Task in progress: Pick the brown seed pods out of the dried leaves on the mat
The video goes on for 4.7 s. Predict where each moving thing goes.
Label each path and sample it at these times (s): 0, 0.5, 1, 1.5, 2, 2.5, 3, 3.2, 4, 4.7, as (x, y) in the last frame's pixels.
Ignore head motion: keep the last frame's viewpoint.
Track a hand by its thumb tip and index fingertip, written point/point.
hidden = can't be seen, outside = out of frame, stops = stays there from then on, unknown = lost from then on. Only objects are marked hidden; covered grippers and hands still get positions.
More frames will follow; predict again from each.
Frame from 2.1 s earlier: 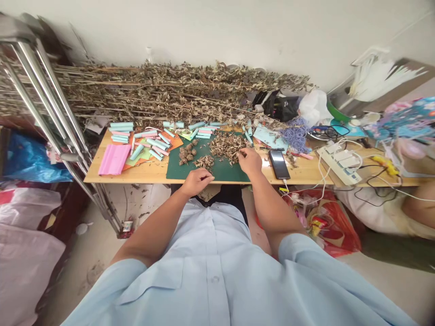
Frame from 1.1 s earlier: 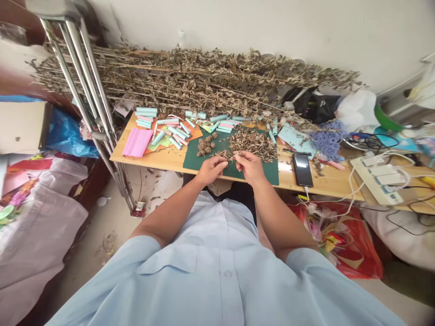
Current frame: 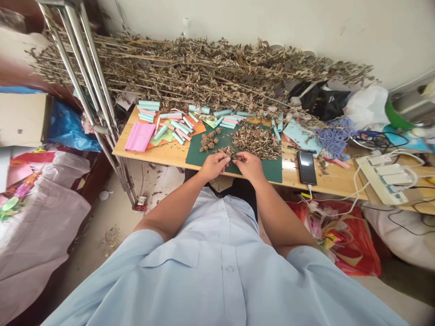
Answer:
left hand: (231, 158)/(227, 166) (229, 154)/(226, 165) (230, 155)/(227, 164) (229, 155)/(226, 164) (230, 156)/(231, 152) (229, 157)/(229, 159) (229, 156)/(227, 162) stops
right hand: (234, 160)/(235, 156) (228, 162)/(229, 156) (232, 159)/(234, 151) (235, 158)/(237, 151) (234, 157)/(238, 152) (232, 158)/(236, 154) (231, 159)/(236, 155) (231, 159)/(235, 154) (231, 158)/(234, 148) (236, 154)/(240, 148)

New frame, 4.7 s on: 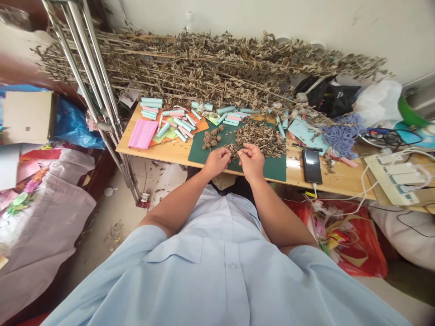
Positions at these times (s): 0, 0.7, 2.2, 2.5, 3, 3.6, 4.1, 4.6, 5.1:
small dried leafy sprig: hidden hidden hidden hidden hidden hidden (258, 152) (243, 153) (233, 153)
right hand: (239, 151)/(244, 145) (240, 152)/(244, 146) (234, 153)/(238, 145) (235, 152)/(239, 144) (236, 151)/(240, 145) (243, 172)/(242, 170) (258, 159)/(257, 150) (245, 156)/(248, 146) (237, 156)/(238, 146)

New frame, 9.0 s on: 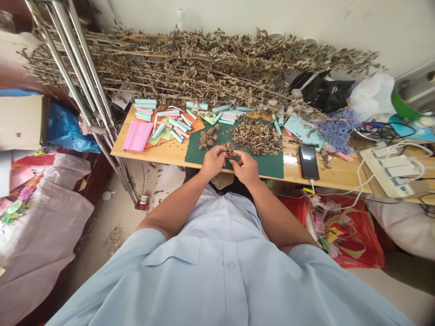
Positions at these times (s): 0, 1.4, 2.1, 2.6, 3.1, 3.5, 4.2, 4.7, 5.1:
left hand: (224, 154)/(226, 151) (227, 155)/(228, 159) (227, 156)/(230, 159) (227, 156)/(227, 160) (227, 157)/(227, 161) (226, 156)/(227, 156) (222, 157)/(227, 152) stops
right hand: (232, 161)/(233, 152) (233, 154)/(235, 146) (233, 154)/(236, 147) (232, 156)/(234, 147) (234, 155)/(235, 147) (234, 154)/(233, 149) (225, 160)/(221, 154) (225, 160)/(222, 158) (229, 156)/(227, 156)

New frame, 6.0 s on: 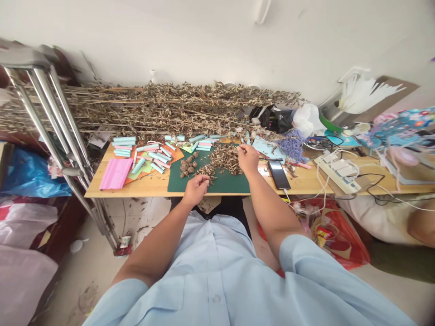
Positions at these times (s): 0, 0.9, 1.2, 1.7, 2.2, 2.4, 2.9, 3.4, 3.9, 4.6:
small dried leafy sprig: (240, 146) (211, 176) stops
right hand: (240, 148)/(238, 147) (213, 178)/(213, 175) (214, 179)/(213, 176) (216, 178)/(216, 176) (217, 175)/(217, 173) (217, 175)/(216, 174) (211, 180)/(210, 180) (212, 180)/(211, 180) (213, 177)/(212, 174) (213, 178)/(213, 174)

